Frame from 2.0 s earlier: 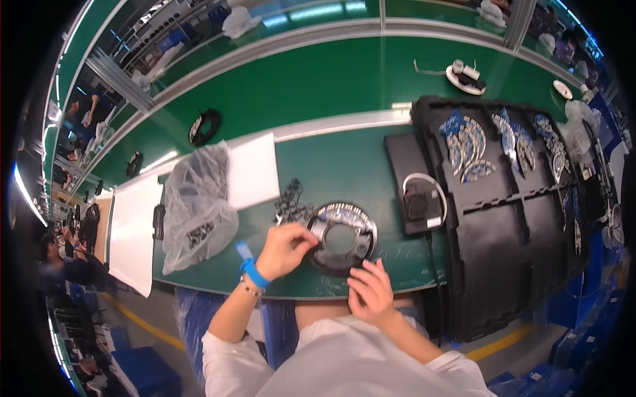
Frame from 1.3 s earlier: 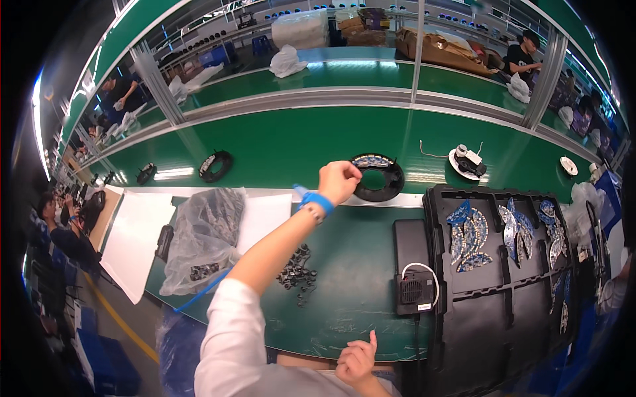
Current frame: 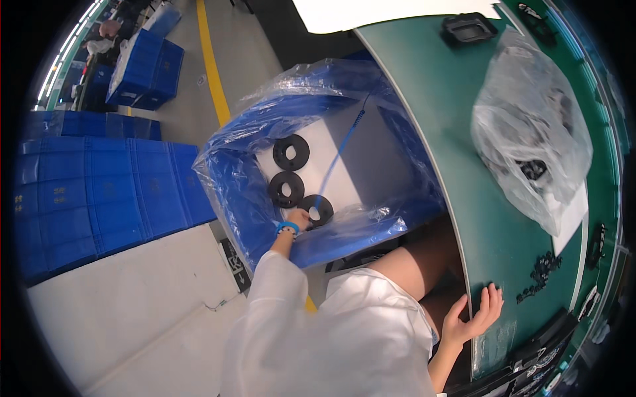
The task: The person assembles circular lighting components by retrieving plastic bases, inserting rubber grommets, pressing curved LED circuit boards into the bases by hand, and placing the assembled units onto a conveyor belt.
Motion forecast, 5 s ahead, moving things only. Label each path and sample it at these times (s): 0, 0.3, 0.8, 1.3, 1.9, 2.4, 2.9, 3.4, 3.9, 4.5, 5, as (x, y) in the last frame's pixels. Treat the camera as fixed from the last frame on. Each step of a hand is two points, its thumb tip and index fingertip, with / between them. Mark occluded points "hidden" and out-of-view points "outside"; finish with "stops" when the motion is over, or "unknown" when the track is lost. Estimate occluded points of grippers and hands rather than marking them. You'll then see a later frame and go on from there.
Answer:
black plastic ring base: (315, 210) (315, 213) (309, 210) (303, 202) (314, 183) (265, 163) (501, 343) (487, 327) (493, 327) (497, 325) (499, 326)
black plastic ring base: hidden hidden hidden hidden hidden (264, 192) (522, 364) (521, 269) (544, 304) stops
small black rubber grommet strip: hidden hidden hidden (521, 286) (521, 286) (521, 286) (521, 286) (521, 286) (521, 286) (510, 291) (503, 286)
left hand: (308, 220)/(305, 215) (329, 226)/(316, 214) (331, 213)/(323, 213) (311, 200)/(300, 195) (340, 189)/(327, 179) (298, 185)/(274, 168) (460, 363)/(490, 346) (484, 234)/(493, 201) (510, 287)/(527, 291) (509, 288)/(519, 292) (503, 285)/(511, 283)
right hand: (470, 299)/(487, 289) (474, 297)/(489, 288) (458, 300)/(473, 291) (452, 292)/(467, 282) (450, 284)/(465, 274) (401, 318)/(434, 311) (477, 365)/(499, 343) (488, 349)/(503, 342) (472, 337)/(491, 342) stops

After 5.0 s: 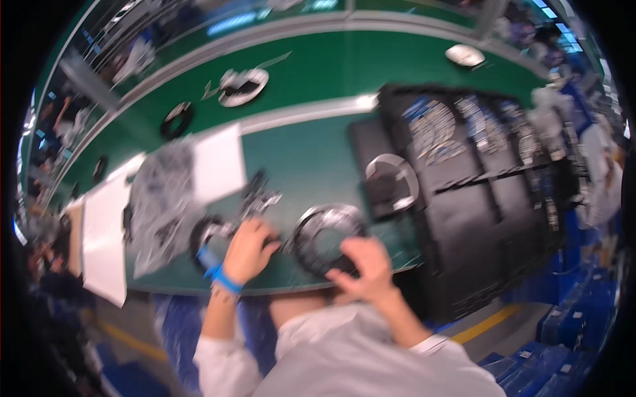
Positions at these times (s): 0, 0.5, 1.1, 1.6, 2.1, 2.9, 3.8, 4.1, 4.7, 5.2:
black plastic ring base: (331, 241) (324, 245) (328, 245) (326, 243) (326, 242) (321, 243) (316, 240) (315, 239) (335, 227) (326, 201)
small black rubber grommet strip: (278, 244) (260, 240) (324, 255) (319, 260) (321, 263) (325, 268) (316, 270) (313, 264) hidden hidden
left hand: (275, 246)/(272, 239) (261, 245)/(255, 243) (322, 261)/(321, 257) (314, 261)/(314, 259) (315, 263)/(318, 259) (322, 276)/(321, 263) (304, 278)/(309, 268) (305, 278)/(309, 263) (337, 254)/(325, 221) (277, 240)/(243, 215)
right hand: (332, 274)/(345, 248) (324, 275)/(336, 247) (329, 276)/(364, 233) (330, 273)/(358, 232) (331, 272)/(356, 233) (332, 272)/(349, 237) unknown

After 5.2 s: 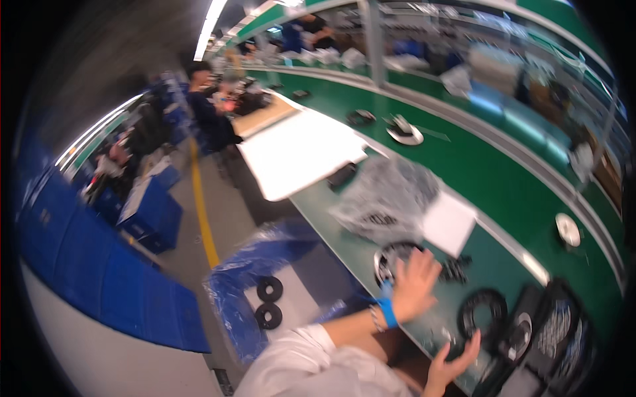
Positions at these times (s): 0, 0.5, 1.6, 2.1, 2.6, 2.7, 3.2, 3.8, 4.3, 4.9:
black plastic ring base: (399, 266) (416, 296) (427, 319) (427, 320) (425, 320) (425, 319) (412, 304) (417, 303) (405, 309) (408, 308)
small black rubber grommet strip: hidden hidden (449, 285) (414, 321) (412, 324) (411, 324) hidden hidden hidden hidden
left hand: (432, 301)/(439, 266) (402, 326)/(420, 316) (449, 290)/(454, 284) (408, 322)/(419, 315) (406, 324)/(416, 317) (405, 324)/(414, 318) (399, 307)/(411, 291) (403, 300)/(426, 290) (397, 300)/(418, 294) (403, 300)/(419, 295)
right hand: (449, 342)/(476, 334) (430, 353)/(454, 343) (412, 351)/(423, 344) (412, 352)/(423, 345) (411, 351)/(423, 345) (411, 351)/(423, 345) (391, 334)/(404, 329) unknown

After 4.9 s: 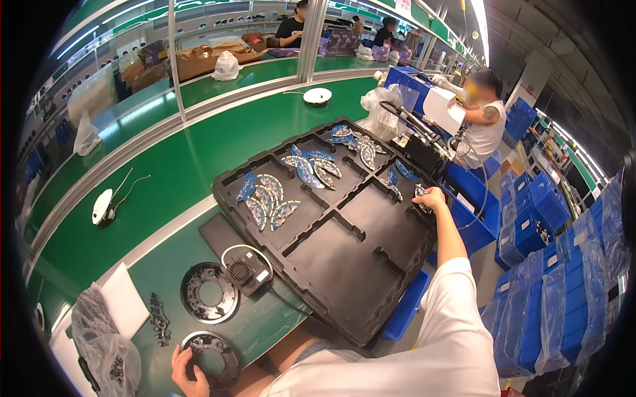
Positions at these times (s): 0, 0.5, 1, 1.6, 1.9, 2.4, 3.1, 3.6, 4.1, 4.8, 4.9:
curved blue LED circuit board: (421, 197) (384, 233) (241, 361) (175, 362) (191, 350) (188, 346) stops
curved blue LED circuit board: (423, 201) (381, 242) (260, 358) (273, 356) (276, 358) (257, 374) (254, 378) (255, 379) (263, 381) stops
left hand: (194, 372)/(190, 357) (177, 369)/(166, 357) (265, 385)/(238, 370) (169, 363)/(163, 356) (185, 345)/(183, 340) (184, 341)/(184, 337) (185, 340)/(182, 339) (200, 349)/(189, 340) (206, 347)/(199, 341) stops
right hand: (412, 202)/(425, 194) (390, 239)/(380, 219) (249, 377)/(246, 371) (259, 361)/(256, 362) (260, 362)/(259, 361) (243, 377)/(238, 367) (242, 378)/(241, 370) (242, 378)/(241, 370) (254, 387)/(242, 375) stops

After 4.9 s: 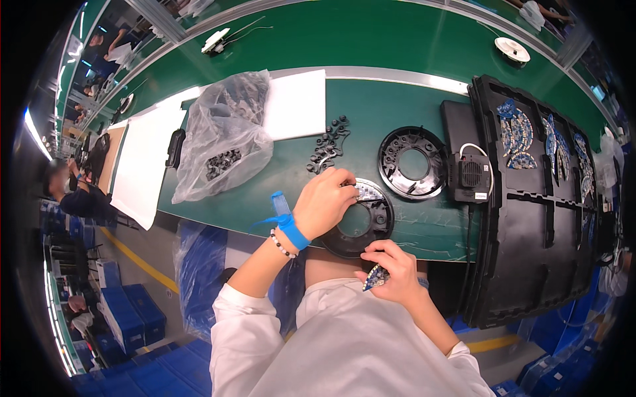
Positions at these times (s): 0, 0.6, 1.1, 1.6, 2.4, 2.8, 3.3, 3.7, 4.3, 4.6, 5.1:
black plastic ring base: (413, 163) (413, 163) (413, 163) (413, 163) (414, 162) (391, 188) (386, 236) (382, 225) stops
black plastic ring base: (354, 219) (359, 220) (324, 143) (360, 39) (248, 43) stops
curved blue LED circuit board: (362, 191) (356, 195) (323, 110) (359, 15) (235, 28) stops
curved blue LED circuit board: (376, 277) (412, 268) (406, 259) (401, 265) (392, 261) (399, 262) (408, 209) (388, 192) stops
left hand: (353, 204)/(355, 192) (334, 232)/(333, 221) (288, 162)/(289, 154) (343, 52)/(341, 51) (393, 159)/(380, 136) (364, 167)/(366, 152) (377, 202)/(386, 191) (371, 185)/(373, 179) (374, 193)/(375, 176) (373, 194)/(371, 182) (374, 194)/(370, 183)
right hand: (359, 273)/(366, 257) (389, 258)/(397, 248) (388, 252)/(396, 241) (386, 257)/(393, 248) (381, 253)/(390, 244) (381, 261)/(395, 241) (410, 216)/(411, 200) (402, 192)/(399, 181) (384, 190)/(382, 181) (381, 191)/(381, 183) (395, 182)/(400, 175)

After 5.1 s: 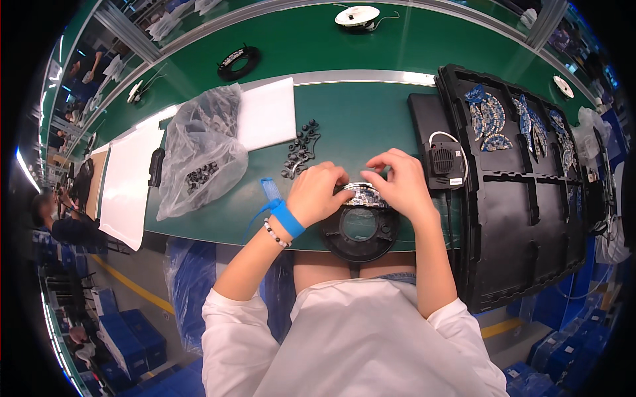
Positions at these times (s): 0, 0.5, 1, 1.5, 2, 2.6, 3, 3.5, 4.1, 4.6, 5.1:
black plastic ring base: (359, 223) (359, 223) (360, 222) (334, 164) (388, 55) (379, 54) (370, 39) stops
black plastic ring base: hidden hidden (244, 315) (244, 315) (244, 315) (244, 315) (244, 315) (244, 315) (252, 313) (270, 297) (254, 297)
curved blue LED circuit board: (362, 195) (366, 199) (360, 201) (333, 140) (380, 46) (372, 47) (373, 34) (373, 34) (373, 34) (373, 34) hidden
left hand: (348, 194)/(344, 184) (354, 210)/(356, 199) (334, 234)/(330, 228) (299, 176)/(295, 173) (372, 51)/(368, 53) (373, 52)/(359, 41) (171, 202)/(170, 187) (240, 307)/(238, 308) (271, 313)/(258, 315) (284, 286)/(274, 296) (268, 283)/(260, 294)
right hand: (367, 180)/(371, 173) (403, 212)/(404, 205) (404, 215)/(404, 207) (401, 219)/(415, 239) (407, 233)/(422, 255) (410, 233)/(423, 256) (437, 229)/(437, 243) (413, 238)/(419, 249) (346, 244)/(363, 250) (363, 241)/(379, 250) (325, 236)/(345, 246)

